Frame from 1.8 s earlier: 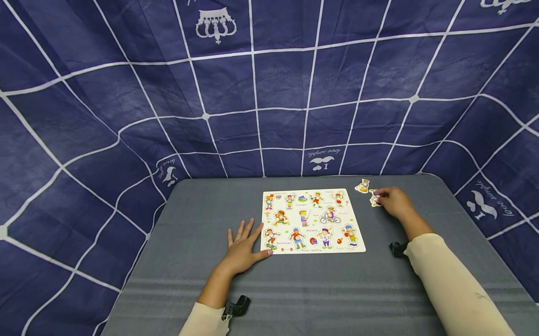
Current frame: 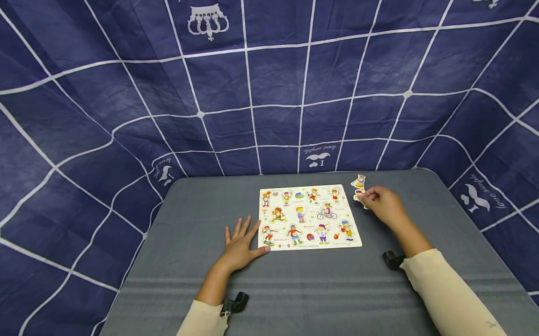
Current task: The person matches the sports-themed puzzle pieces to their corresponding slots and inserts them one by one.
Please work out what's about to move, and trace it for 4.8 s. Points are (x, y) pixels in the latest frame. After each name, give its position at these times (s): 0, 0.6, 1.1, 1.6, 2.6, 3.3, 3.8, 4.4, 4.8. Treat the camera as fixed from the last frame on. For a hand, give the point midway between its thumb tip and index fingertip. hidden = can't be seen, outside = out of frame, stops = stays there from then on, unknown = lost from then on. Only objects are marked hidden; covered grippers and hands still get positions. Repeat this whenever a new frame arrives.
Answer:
puzzle piece of child in purple cap: (360, 198) (348, 207) (333, 218) (325, 227) (322, 232) stops
right hand: (363, 199) (349, 211) (333, 221) (325, 228) (321, 235) stops

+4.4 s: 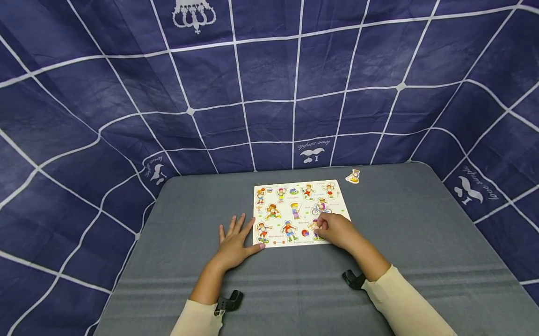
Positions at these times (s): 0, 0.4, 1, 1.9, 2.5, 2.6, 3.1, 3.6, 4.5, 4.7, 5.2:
right hand: (316, 232) (316, 228) (319, 209) (344, 184) (356, 173) (357, 173) (355, 175) (356, 181) (358, 183) (357, 183) (346, 184)

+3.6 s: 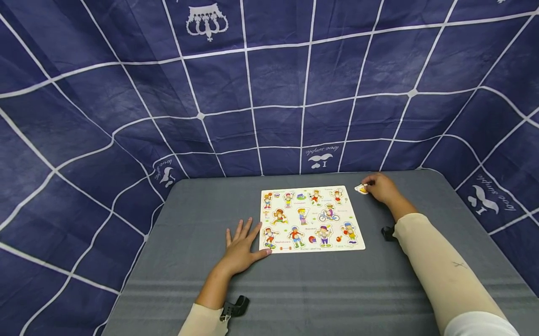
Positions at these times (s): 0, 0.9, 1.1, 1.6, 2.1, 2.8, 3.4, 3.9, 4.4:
puzzle piece of yellow-haired child: (363, 188) (366, 188) (365, 189) (355, 189) (344, 191) (332, 197) (317, 205) (307, 211) (303, 216)
right hand: (365, 187) (367, 189) (365, 189) (355, 190) (344, 193) (330, 198) (313, 206) (304, 213) (300, 218)

